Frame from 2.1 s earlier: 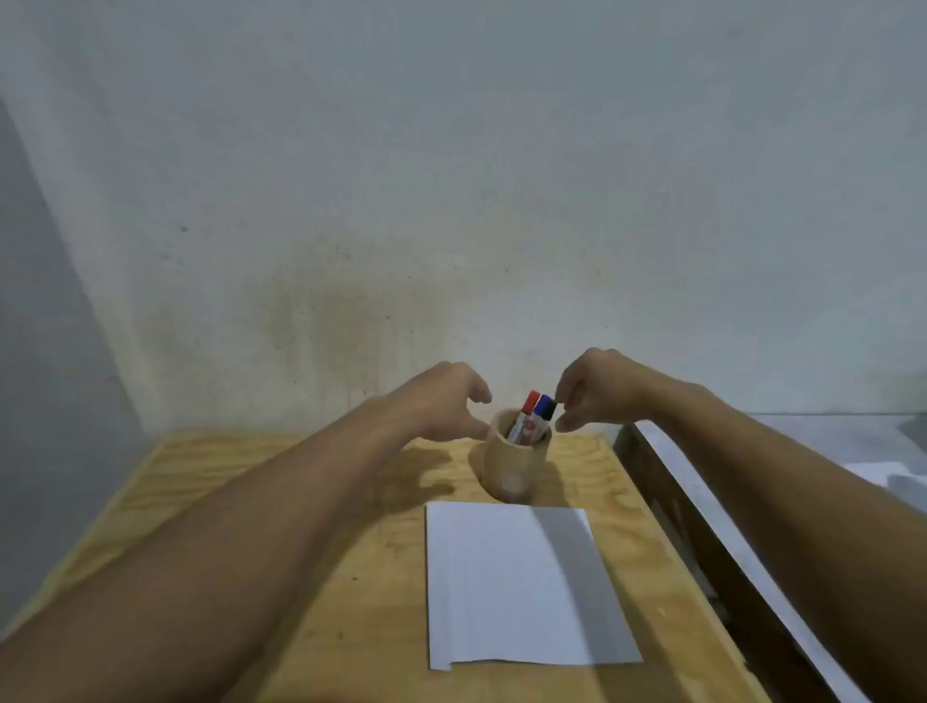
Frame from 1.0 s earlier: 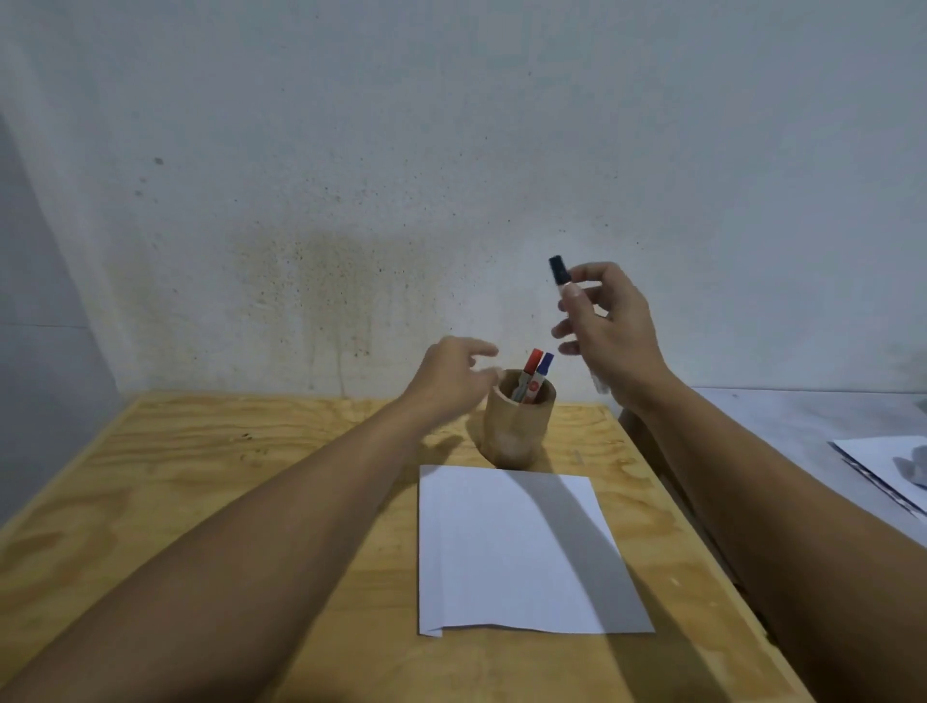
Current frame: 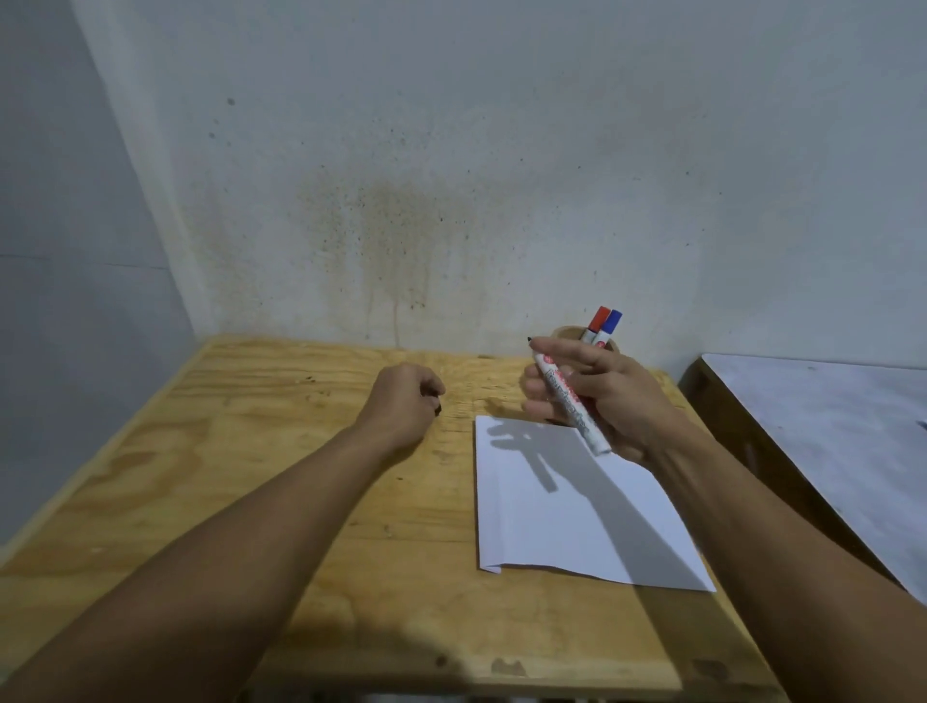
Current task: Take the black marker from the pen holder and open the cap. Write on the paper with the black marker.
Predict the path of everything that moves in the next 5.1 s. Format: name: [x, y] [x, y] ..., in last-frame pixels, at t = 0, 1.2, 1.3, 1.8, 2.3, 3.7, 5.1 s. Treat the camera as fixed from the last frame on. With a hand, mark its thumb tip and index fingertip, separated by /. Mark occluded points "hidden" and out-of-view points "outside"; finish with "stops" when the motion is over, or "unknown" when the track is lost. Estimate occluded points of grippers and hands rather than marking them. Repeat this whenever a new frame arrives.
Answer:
black marker: [571, 399] [540, 391] [540, 393] [550, 391] [564, 393] [538, 394] [570, 373]
black marker cap: [437, 406] [435, 404] [435, 404] [435, 404] [435, 404] [435, 404] [480, 381]
left hand: [428, 399]/[442, 393] [489, 463]/[483, 428] [489, 462]/[484, 427] [488, 459]/[482, 417] [487, 454]/[487, 415] [495, 471]/[483, 433] [473, 388]/[476, 375]
right hand: [556, 379]/[530, 352] [498, 411]/[503, 407] [498, 413]/[502, 409] [503, 407]/[507, 405] [516, 407]/[523, 399] [497, 410]/[500, 411] [538, 373]/[537, 373]

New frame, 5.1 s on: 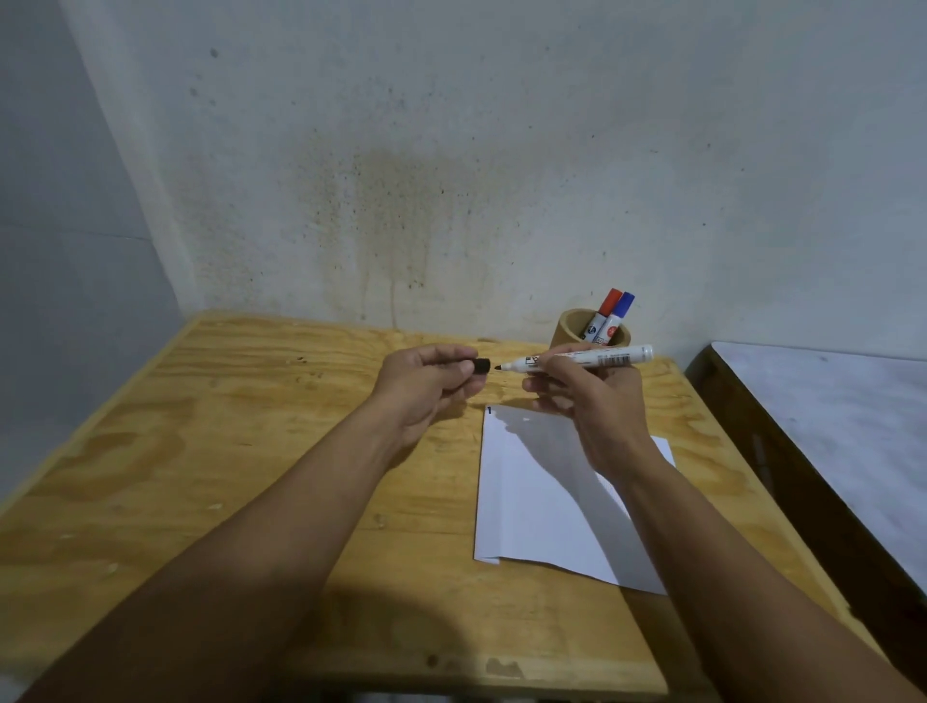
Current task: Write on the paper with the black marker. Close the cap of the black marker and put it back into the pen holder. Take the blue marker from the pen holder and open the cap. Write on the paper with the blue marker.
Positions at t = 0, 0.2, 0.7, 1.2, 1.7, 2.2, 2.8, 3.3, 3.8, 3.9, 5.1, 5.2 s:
black marker: [577, 359] [590, 360] [630, 339] [669, 287] [621, 329] [619, 318] stops
black marker cap: [479, 367] [502, 368] [546, 358] [575, 338] [603, 320] [628, 304] stops
blue marker: [614, 319] [614, 319] [614, 319] [614, 319] [614, 319] [695, 212] [591, 343] [608, 362] [553, 379] [552, 380] [572, 380] [569, 380]
blue marker cap: [623, 304] [623, 304] [623, 304] [623, 304] [623, 304] [690, 141] [509, 315] [441, 376] stops
left hand: [472, 373]/[476, 359] [492, 375]/[498, 363] [541, 364]/[542, 361] [558, 365]/[579, 328] [549, 368]/[576, 326] [576, 339]/[579, 291] [499, 303]/[504, 299] [447, 403]/[441, 359] [500, 454]/[492, 427] [500, 454]/[492, 426] [491, 431]/[485, 409] [464, 388]/[461, 354]
right hand: [542, 359]/[540, 358] [548, 357]/[549, 358] [586, 336]/[572, 347] [683, 275]/[682, 280] [612, 317]/[624, 319] [688, 169]/[681, 153] [585, 343]/[596, 336] [554, 355]/[545, 335] [507, 403]/[511, 397] [508, 403]/[512, 403] [522, 394]/[534, 387] [516, 394]/[531, 388]

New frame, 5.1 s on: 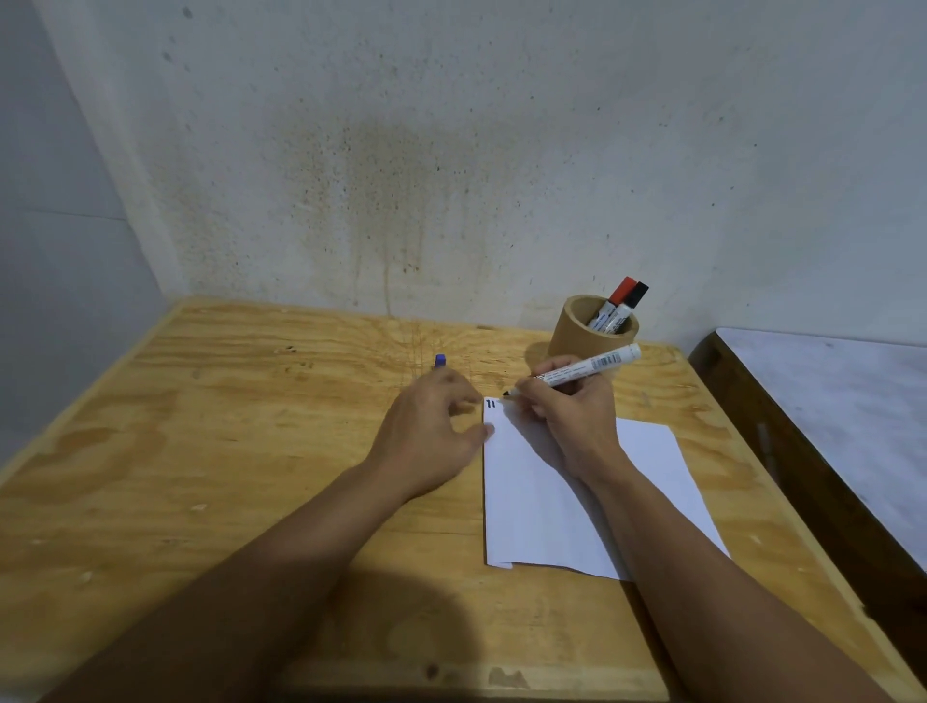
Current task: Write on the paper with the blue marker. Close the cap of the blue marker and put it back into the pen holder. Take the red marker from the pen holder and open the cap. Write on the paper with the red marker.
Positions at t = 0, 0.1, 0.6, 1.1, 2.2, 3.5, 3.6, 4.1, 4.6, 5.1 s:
blue marker: [577, 370] [573, 370] [596, 329] [636, 298] [629, 316] [629, 308] stops
blue marker cap: [440, 361] [440, 361] [494, 337] [551, 308] hidden hidden [637, 294] stops
red permanent marker: [611, 304] [611, 304] [611, 304] [611, 304] [611, 304] [604, 268] [629, 228] [617, 266] [617, 337] [567, 360]
red marker cap: [623, 290] [623, 290] [623, 290] [623, 290] [623, 290] [610, 240] [651, 181] [543, 218] [436, 373] [437, 375]
left hand: [491, 423]/[484, 400] [463, 378]/[459, 343] [481, 349]/[488, 333] [538, 318]/[534, 303] [554, 356]/[580, 322] [542, 365]/[582, 322] [554, 361]/[583, 321] [542, 226]/[553, 211] [448, 384]/[445, 377] [503, 437]/[487, 413]
right hand: [523, 384]/[536, 377] [516, 384]/[533, 378] [560, 323]/[561, 329] [593, 296]/[584, 304] [631, 301]/[641, 287] [595, 262]/[596, 258] [628, 213]/[628, 210] [576, 235]/[580, 250] [571, 335]/[546, 304] [516, 375]/[518, 368]

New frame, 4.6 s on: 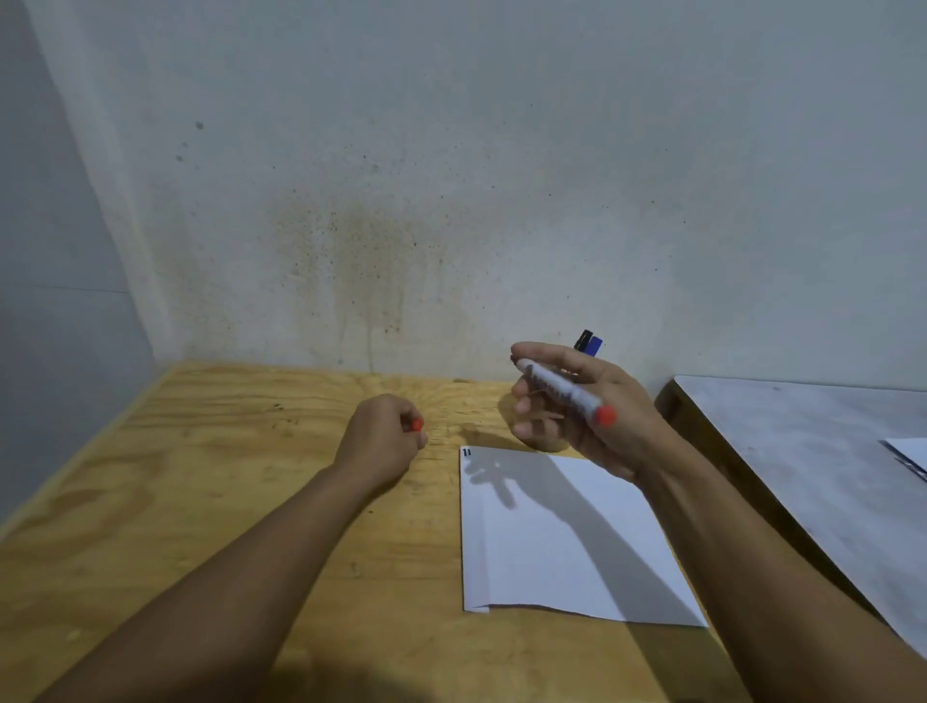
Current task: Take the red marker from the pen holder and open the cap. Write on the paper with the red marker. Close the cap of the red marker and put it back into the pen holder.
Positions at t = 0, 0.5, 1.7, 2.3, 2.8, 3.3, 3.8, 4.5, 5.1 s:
red permanent marker: [563, 390] [523, 409] [518, 438] [518, 440] [533, 433] [560, 412] [612, 421] [666, 354] [602, 360]
red marker cap: [416, 425] [416, 427] [416, 427] [416, 427] [416, 427] [464, 409] [503, 414] [582, 382] [566, 353]
left hand: [427, 435]/[424, 428] [478, 483]/[464, 461] [488, 490]/[474, 461] [489, 492]/[476, 464] [431, 436]/[432, 400] [455, 419]/[459, 404] [495, 423]/[498, 414] [528, 418]/[515, 397] [519, 413]/[546, 391]
right hand: [533, 387]/[510, 361] [489, 424]/[491, 418] [489, 444]/[495, 441] [489, 454]/[492, 455] [496, 433]/[508, 429] [515, 396]/[519, 398] [544, 394]/[550, 390] [590, 347]/[585, 364] [592, 346]/[585, 330]

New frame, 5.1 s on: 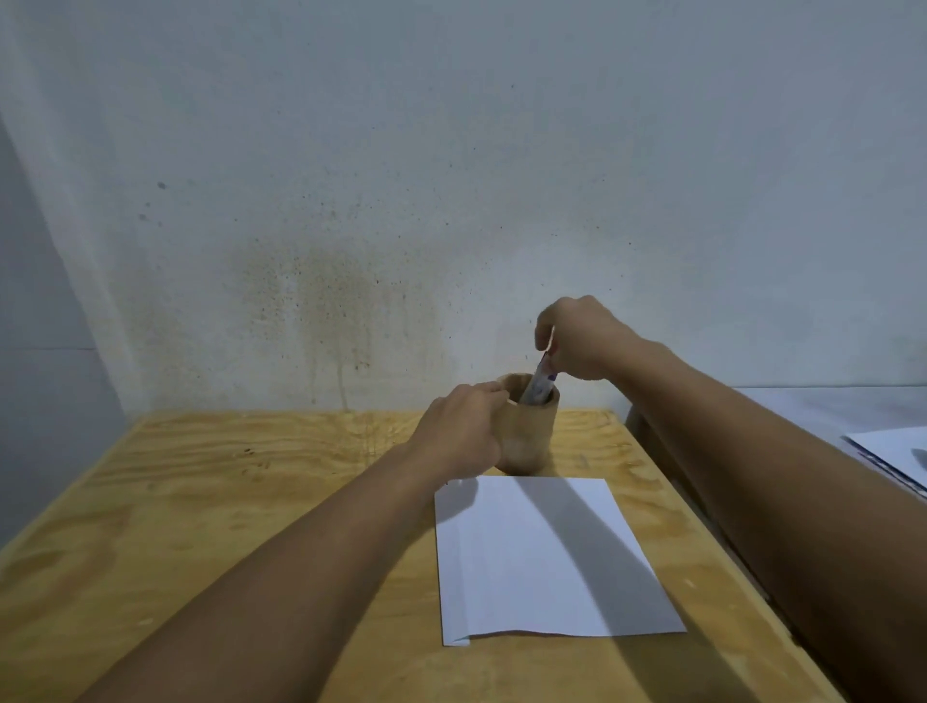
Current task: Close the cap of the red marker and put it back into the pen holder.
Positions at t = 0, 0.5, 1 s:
red permanent marker: [542, 378] [516, 376] [516, 380]
red marker cap: [526, 376] [518, 359] [519, 362]
left hand: [484, 438]/[510, 415] [483, 436]/[509, 403] [482, 436]/[513, 389]
right hand: [551, 368]/[543, 353] [514, 341]/[510, 346] [516, 345]/[526, 341]

